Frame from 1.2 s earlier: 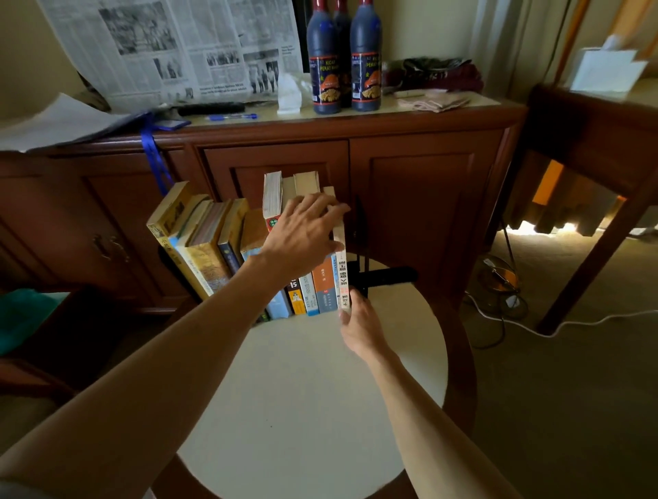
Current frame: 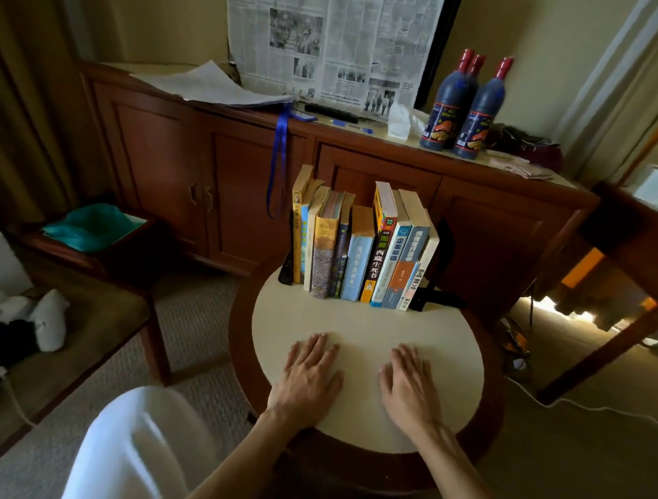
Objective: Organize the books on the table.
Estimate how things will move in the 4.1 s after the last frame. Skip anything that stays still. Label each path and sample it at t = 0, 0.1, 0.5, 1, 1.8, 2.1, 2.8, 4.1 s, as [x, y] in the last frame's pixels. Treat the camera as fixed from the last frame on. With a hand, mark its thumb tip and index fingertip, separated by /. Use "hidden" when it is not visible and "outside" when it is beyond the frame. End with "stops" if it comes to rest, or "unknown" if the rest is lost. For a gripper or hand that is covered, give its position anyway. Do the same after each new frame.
left hand: [344, 369]/[336, 335] [342, 369]/[335, 337] [338, 378]/[335, 351] [340, 391]/[337, 370] [343, 356]/[330, 327] [343, 348]/[331, 311] [341, 350]/[331, 320] [340, 356]/[329, 324]
right hand: [381, 365]/[393, 344] [363, 342]/[371, 324] [312, 272]/[292, 251] [315, 279]/[297, 263] [321, 279]/[299, 265] [318, 271]/[304, 247] [366, 285]/[353, 262] [376, 280]/[359, 266]

